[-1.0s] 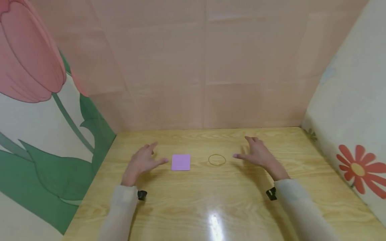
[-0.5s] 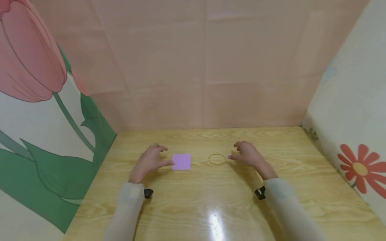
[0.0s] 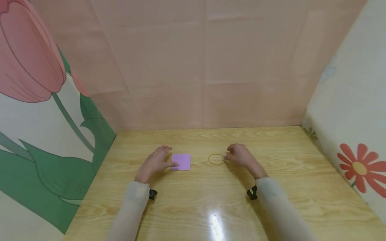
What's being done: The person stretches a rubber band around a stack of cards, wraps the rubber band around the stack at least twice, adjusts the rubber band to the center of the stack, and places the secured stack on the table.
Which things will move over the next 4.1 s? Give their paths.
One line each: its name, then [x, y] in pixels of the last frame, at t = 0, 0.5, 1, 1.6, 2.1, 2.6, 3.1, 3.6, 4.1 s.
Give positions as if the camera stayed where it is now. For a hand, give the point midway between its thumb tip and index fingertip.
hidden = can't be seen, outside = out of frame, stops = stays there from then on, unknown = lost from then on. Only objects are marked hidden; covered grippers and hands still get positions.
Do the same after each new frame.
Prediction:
stack of purple cards: [182, 162] [182, 162] [182, 162] [181, 161] [181, 161] [181, 162] [181, 160] [184, 159] [191, 159]
left hand: [182, 157] [185, 158] [187, 159] [188, 162] [187, 162] [187, 161] [187, 163] [186, 156] [191, 156]
right hand: [233, 154] [230, 158] [228, 157] [229, 157] [231, 159] [232, 160] [230, 157] [226, 157] [220, 153]

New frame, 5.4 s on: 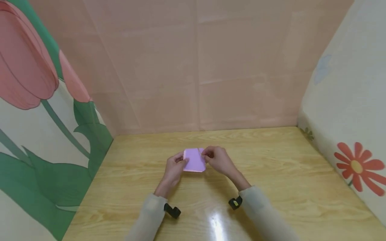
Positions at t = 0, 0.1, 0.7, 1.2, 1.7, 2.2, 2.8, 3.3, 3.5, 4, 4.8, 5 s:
stack of purple cards: [194, 160] [194, 160] [191, 155] [190, 154] [190, 155] [193, 157] [194, 155] [194, 153] stops
right hand: [209, 157] [209, 157] [207, 159] [206, 161] [206, 168] [210, 164] [216, 166] [210, 169] [210, 168] [209, 166] [204, 163] [209, 157]

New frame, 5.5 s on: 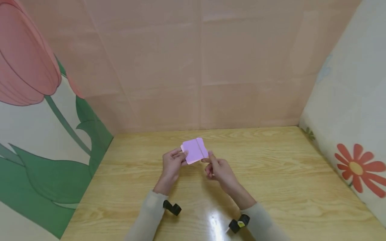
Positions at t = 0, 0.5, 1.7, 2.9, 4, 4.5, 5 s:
stack of purple cards: [195, 151] [197, 155] [203, 163] [205, 165] [205, 167] stops
yellow rubber band: [200, 149] [205, 151] [209, 163] [210, 166] [210, 168] stops
left hand: [194, 150] [197, 154] [202, 161] [204, 162] [203, 165] [204, 167] [205, 168]
right hand: [212, 157] [218, 160] [217, 153] [219, 157] [220, 159] [220, 163] [219, 162]

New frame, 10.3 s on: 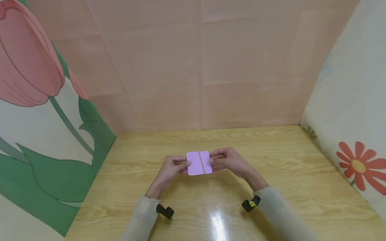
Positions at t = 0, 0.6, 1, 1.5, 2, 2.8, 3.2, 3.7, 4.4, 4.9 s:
stack of purple cards: [199, 163] [199, 162] [199, 164] [202, 158] [203, 151] [203, 151] [204, 152] [205, 151] [206, 153] [206, 155]
yellow rubber band: [201, 163] [201, 162] [202, 164] [204, 158] [206, 151] [206, 151] [205, 152] [206, 151] [206, 153] [206, 155]
left hand: [198, 162] [197, 160] [198, 162] [203, 163] [214, 164] [218, 162] [214, 161] [213, 162] [215, 164] [215, 165]
right hand: [217, 160] [215, 159] [215, 162] [218, 157] [220, 151] [220, 151] [220, 153] [221, 152] [223, 154] [223, 155]

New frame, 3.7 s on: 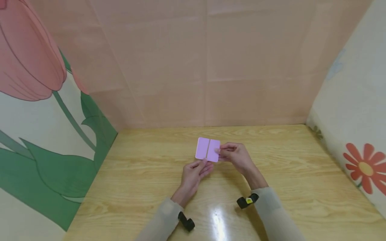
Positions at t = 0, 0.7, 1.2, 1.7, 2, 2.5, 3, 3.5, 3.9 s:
stack of purple cards: [207, 150] [208, 152] [209, 153] [209, 153] [211, 154] [212, 157] [210, 164] [210, 167] [211, 168]
yellow rubber band: [208, 150] [208, 152] [209, 153] [208, 153] [211, 154] [212, 157] [210, 164] [210, 167] [211, 168]
left hand: [215, 160] [218, 162] [218, 164] [217, 165] [215, 165] [210, 161] [208, 162] [208, 165] [209, 165]
right hand: [224, 151] [226, 153] [226, 154] [226, 155] [227, 155] [229, 157] [226, 162] [223, 157] [220, 159]

